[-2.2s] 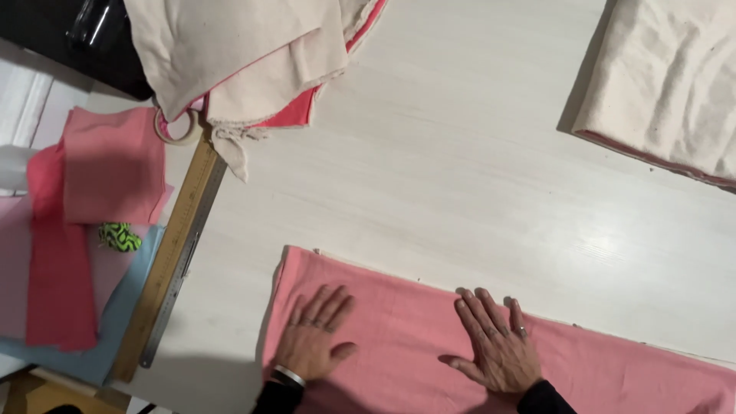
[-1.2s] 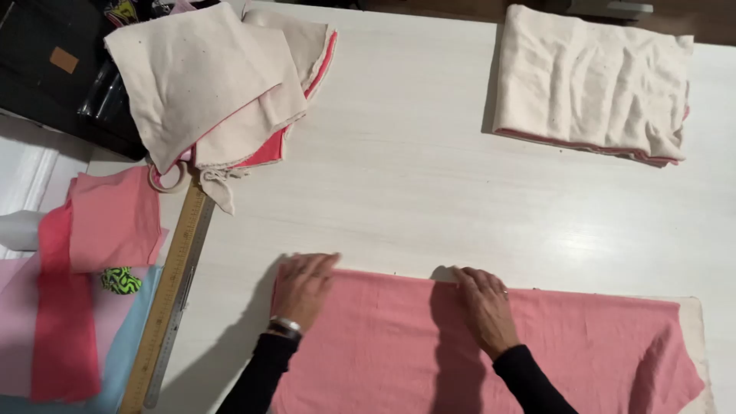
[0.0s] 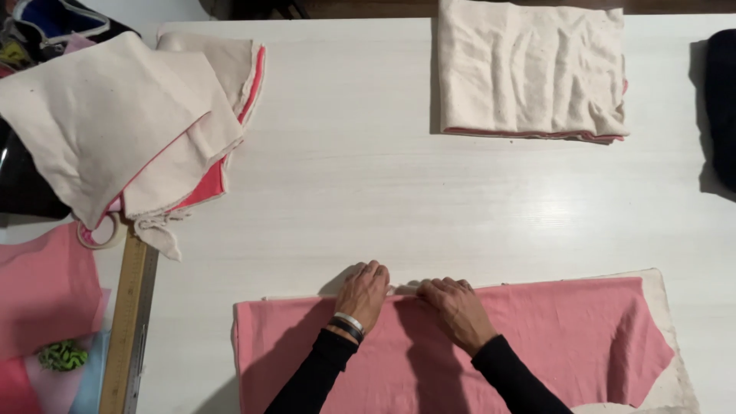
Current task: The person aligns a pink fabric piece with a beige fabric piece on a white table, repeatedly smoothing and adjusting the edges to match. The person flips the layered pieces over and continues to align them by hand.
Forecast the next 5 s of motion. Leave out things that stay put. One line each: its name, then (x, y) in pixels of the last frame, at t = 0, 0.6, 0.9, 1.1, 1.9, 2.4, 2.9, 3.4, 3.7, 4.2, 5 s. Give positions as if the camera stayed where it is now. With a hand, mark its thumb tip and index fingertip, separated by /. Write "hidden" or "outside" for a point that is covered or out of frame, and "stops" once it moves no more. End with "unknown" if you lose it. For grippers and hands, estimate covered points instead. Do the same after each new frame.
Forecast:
pink cut garment panel: (454, 354) (451, 355) (435, 356) (433, 353) (454, 361) (453, 364) (449, 362) (448, 348) (448, 348) (472, 344) (493, 339)
left hand: (383, 289)/(382, 281) (373, 321)/(382, 309) (368, 328)/(382, 308) (406, 299)/(418, 288) (477, 288)/(482, 284) (505, 336)/(521, 316) (527, 350)/(524, 309) (530, 352)/(530, 308) (527, 350)/(528, 304) (573, 341)/(572, 299) (587, 347)/(582, 298)
right hand: (425, 305)/(422, 295) (454, 303)/(445, 289) (477, 303)/(477, 289) (480, 301)/(481, 287) (516, 292)/(522, 287) (533, 289)/(533, 278) (531, 283)/(530, 275) (534, 320)/(547, 283) (639, 278)/(655, 268) (660, 282)/(667, 286) (678, 282)/(686, 274)

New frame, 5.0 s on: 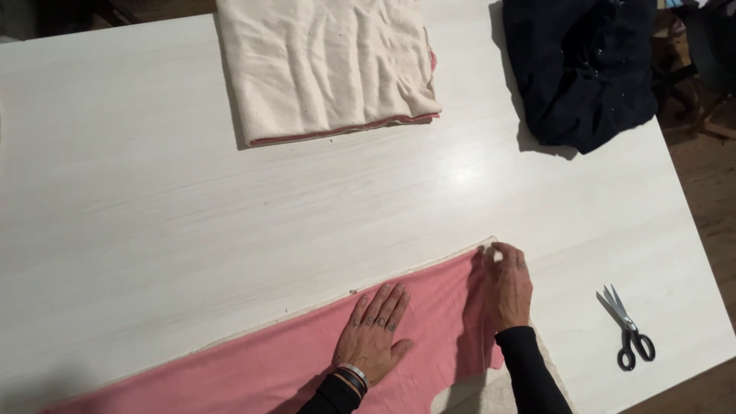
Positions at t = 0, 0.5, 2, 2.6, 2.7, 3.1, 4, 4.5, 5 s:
pink cut garment panel: (316, 359) (307, 357) (287, 362) (251, 398) (251, 398) (251, 398) (251, 398) (246, 388) (228, 397)
left hand: (413, 340)/(404, 292) (417, 334)/(402, 285) (422, 340)/(414, 278) outside/(385, 372) outside outside outside outside outside
right hand: (488, 257)/(495, 247) (513, 295)/(523, 269) (470, 374)/(472, 352) (458, 413)/(459, 384) outside/(433, 408) outside outside outside outside

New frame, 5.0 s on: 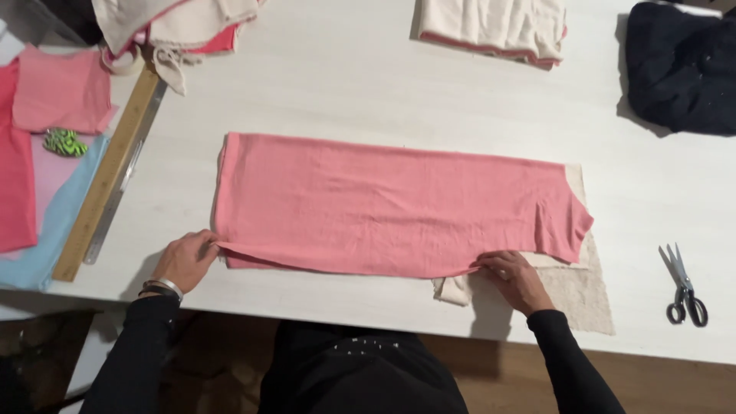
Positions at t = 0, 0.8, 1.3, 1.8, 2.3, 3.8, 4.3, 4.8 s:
pink cut garment panel: (391, 207) (405, 213) (407, 212) (415, 201) (408, 202) (424, 202) (441, 209) (417, 213)
left hand: (217, 246)/(217, 238) (230, 284)/(230, 259) (224, 262)/(234, 245) (231, 239)/(230, 232) (227, 245)/(237, 238) (244, 235)/(247, 221) (234, 207)/(237, 204) (239, 230)/(246, 221)
right hand: (485, 274)/(480, 264) (490, 294)/(483, 276) (494, 283)/(488, 270) (496, 261)/(497, 254) (490, 283)/(483, 270) (498, 282)/(492, 269) (504, 285)/(497, 277) (506, 285)/(511, 268)

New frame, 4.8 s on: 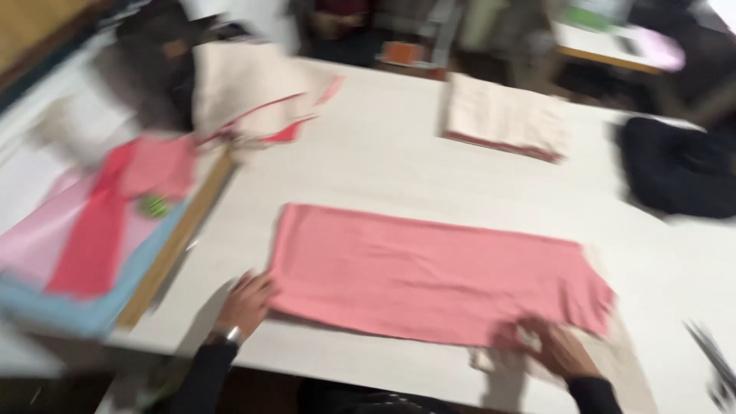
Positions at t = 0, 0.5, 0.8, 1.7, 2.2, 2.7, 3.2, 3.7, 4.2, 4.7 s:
pink cut garment panel: (431, 274) (403, 266) (403, 266) (403, 266) (403, 266) (480, 269) (511, 262) (527, 246) (504, 246) (501, 244)
right hand: (521, 336)/(523, 319) (735, 340)/outside (589, 356)/(569, 339) (525, 345)/(535, 341) (598, 323)/(599, 322) (612, 294)/(616, 300) (631, 293)/(632, 299) (633, 288)/(636, 290) (603, 277)/(610, 285) (607, 275)/(613, 282)

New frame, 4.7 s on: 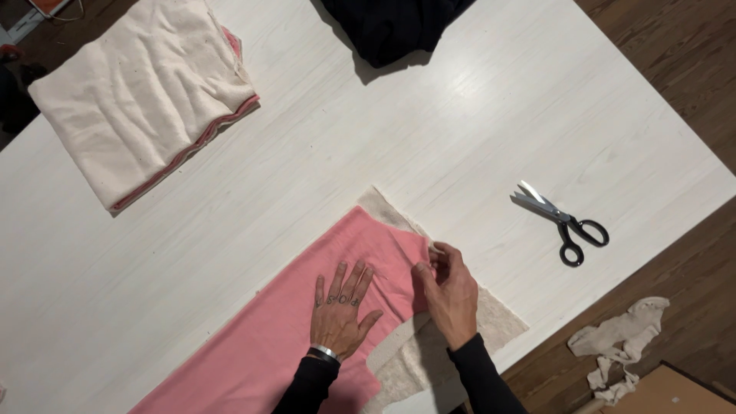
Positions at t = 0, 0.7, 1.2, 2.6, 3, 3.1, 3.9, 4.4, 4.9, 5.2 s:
pink cut garment panel: (293, 331) (313, 330) (318, 330) (322, 319) (323, 324) (321, 327) (321, 314) (323, 317) stops
left hand: (381, 311)/(368, 269) (368, 234)/(382, 213) (367, 241)/(371, 221) (342, 229)/(336, 222) (354, 222)/(350, 216) (356, 220)/(350, 214) (416, 234)/(421, 226) (423, 247)/(419, 240) (428, 237)/(419, 230) (427, 238)/(418, 233)
right hand: (419, 264)/(436, 246) (421, 270)/(431, 265) (408, 280)/(425, 267) (418, 281)/(426, 278) (422, 263)/(435, 257) (424, 255)/(435, 252) (421, 263)/(424, 253) (421, 260)/(427, 252) (424, 254)/(428, 245) (426, 248)/(429, 241)

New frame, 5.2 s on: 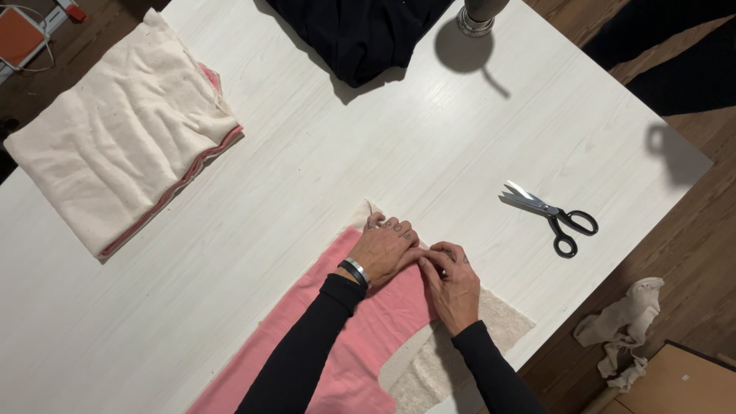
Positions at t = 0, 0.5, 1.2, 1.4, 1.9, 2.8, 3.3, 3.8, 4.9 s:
pink cut garment panel: (328, 339) (328, 340) (326, 340) (326, 341) (335, 342) (337, 343) (332, 340) (341, 334) (346, 329)
left hand: (420, 249)/(411, 244) (413, 262)/(404, 256) (411, 257)/(401, 252) (414, 256)/(400, 253) (375, 242)/(380, 228) (343, 271)/(336, 268) (348, 246)/(342, 242) stops
right hand: (421, 259)/(423, 252) (423, 269)/(426, 262) (417, 265)/(419, 258) (419, 263)/(421, 259) (425, 272)/(431, 265) (423, 291)/(425, 289) (421, 264)/(427, 259) (421, 259)/(433, 253) (435, 266)/(448, 256)

